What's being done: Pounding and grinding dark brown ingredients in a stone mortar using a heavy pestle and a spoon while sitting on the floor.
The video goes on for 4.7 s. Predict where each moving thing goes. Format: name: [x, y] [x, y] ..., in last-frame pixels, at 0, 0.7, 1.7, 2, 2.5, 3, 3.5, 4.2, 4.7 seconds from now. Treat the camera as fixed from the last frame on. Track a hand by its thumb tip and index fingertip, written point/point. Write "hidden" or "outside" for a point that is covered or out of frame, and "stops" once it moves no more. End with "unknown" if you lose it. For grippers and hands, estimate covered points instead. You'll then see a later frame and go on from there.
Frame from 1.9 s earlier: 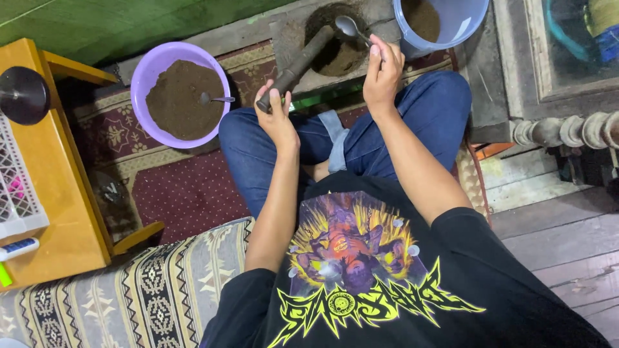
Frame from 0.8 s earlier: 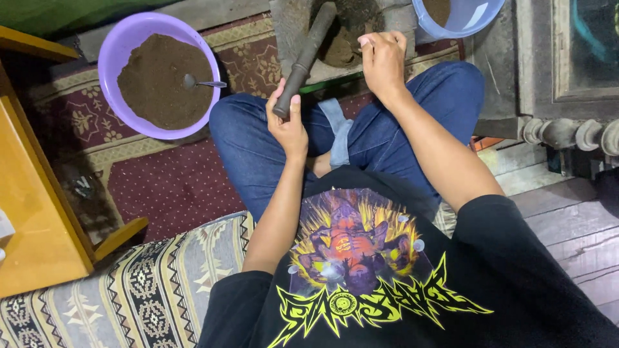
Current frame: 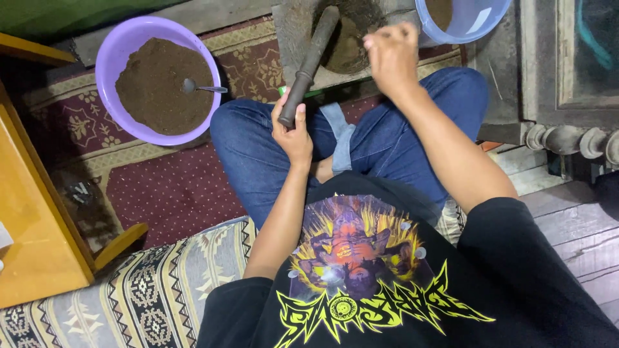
metal spoon: [374, 27] [365, 49] [361, 37] [362, 38] [365, 30] [365, 38] [365, 46] [367, 46] [389, 33]
right hand: [374, 41]/[367, 41] [376, 50]/[370, 47] [371, 45]/[366, 41] [372, 47]/[367, 43] [375, 42]/[370, 38] [368, 46]/[358, 41] [376, 52]/[370, 46] [377, 52]/[371, 46] [399, 43]/[393, 36]

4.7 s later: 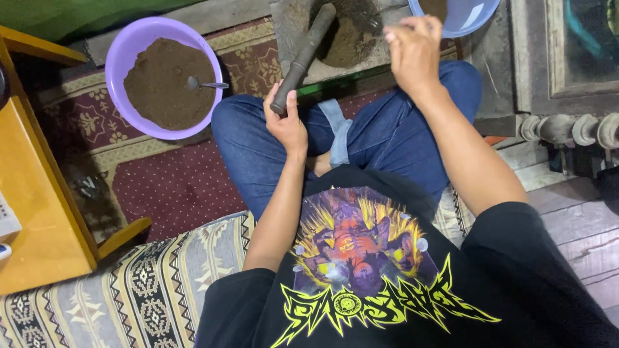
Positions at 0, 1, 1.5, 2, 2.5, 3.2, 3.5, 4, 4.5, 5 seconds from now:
dark heavy pestle: [304, 58] [313, 26] [326, 27] outside [322, 25] [321, 25] [309, 20] [322, 42] [331, 16] [316, 18]
metal spoon: [381, 27] [372, 16] [372, 12] [371, 11] [373, 6] [370, 15] [368, 23] [365, 30] [363, 22] [350, 37]
left hand: [294, 95]/[279, 87] [307, 19]/outside [327, 14]/[316, 9] outside [311, 5]/[308, 26] [313, 5]/[310, 25] outside/[286, 19] [318, 18]/[313, 37] outside/[320, 6] [293, 2]/[291, 21]
right hand: [390, 37]/[385, 30] [380, 24]/[377, 16] [384, 21]/[380, 13] [384, 20]/[381, 12] [382, 21]/[380, 12] [377, 22]/[374, 20] [376, 24]/[372, 23] [373, 26]/[370, 26] [371, 24]/[367, 23] [361, 36]/[357, 38]

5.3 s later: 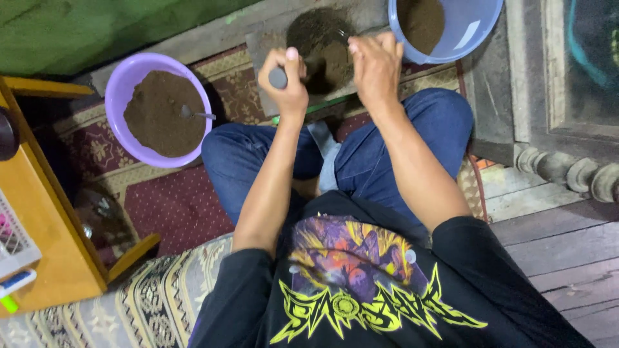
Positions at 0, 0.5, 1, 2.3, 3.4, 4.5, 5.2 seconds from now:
dark heavy pestle: [295, 73] [277, 52] [271, 87] [282, 62] [261, 76] [269, 66] [277, 75]
left hand: [290, 53]/[290, 72] [266, 36]/[268, 56] [212, 87]/[228, 90] [271, 54]/[258, 43] [249, 61]/[247, 79] [250, 32]/[248, 56] [251, 54]/[253, 74]
right hand: [354, 50]/[349, 44] [353, 50]/[349, 45] [350, 51]/[346, 46] [356, 42]/[356, 35] [360, 39]/[357, 35] stops

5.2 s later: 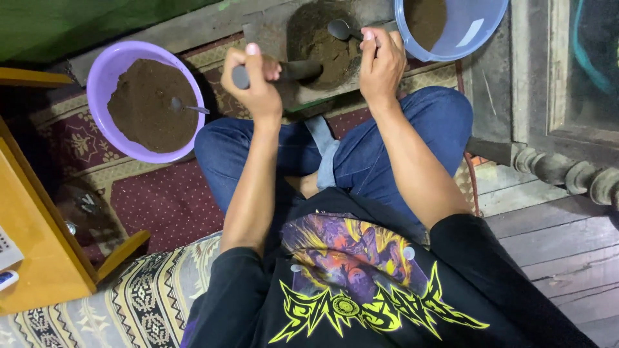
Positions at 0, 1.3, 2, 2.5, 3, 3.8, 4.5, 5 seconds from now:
dark heavy pestle: [280, 72] [297, 59] [294, 60] [264, 79] [288, 73] [283, 75] [296, 73] [279, 96]
metal spoon: [353, 34] [354, 34] [352, 31] [355, 31] [354, 34] [354, 34] [353, 28] [335, 36]
left hand: [253, 48]/[254, 69] [288, 36]/[287, 58] [277, 41]/[282, 53] [238, 56]/[236, 78] [270, 46]/[273, 67] [251, 49]/[259, 66] [281, 62]/[284, 78] [262, 84]/[264, 101]
right hand: [368, 35]/[363, 31] [368, 35]/[363, 31] [369, 34]/[364, 30] [372, 34]/[366, 30] [375, 34]/[369, 28] [375, 33]/[369, 28] [367, 36]/[363, 30] [348, 30]/[345, 27]

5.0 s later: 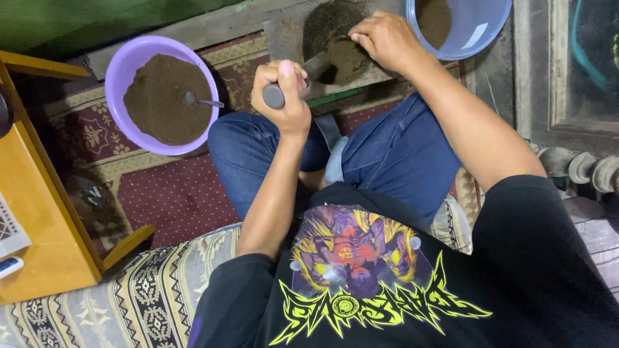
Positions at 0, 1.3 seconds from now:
metal spoon: [346, 38] [369, 33]
left hand: [286, 65]/[286, 83] [303, 120]/[296, 99]
right hand: [358, 31]/[355, 30] [386, 39]/[382, 26]

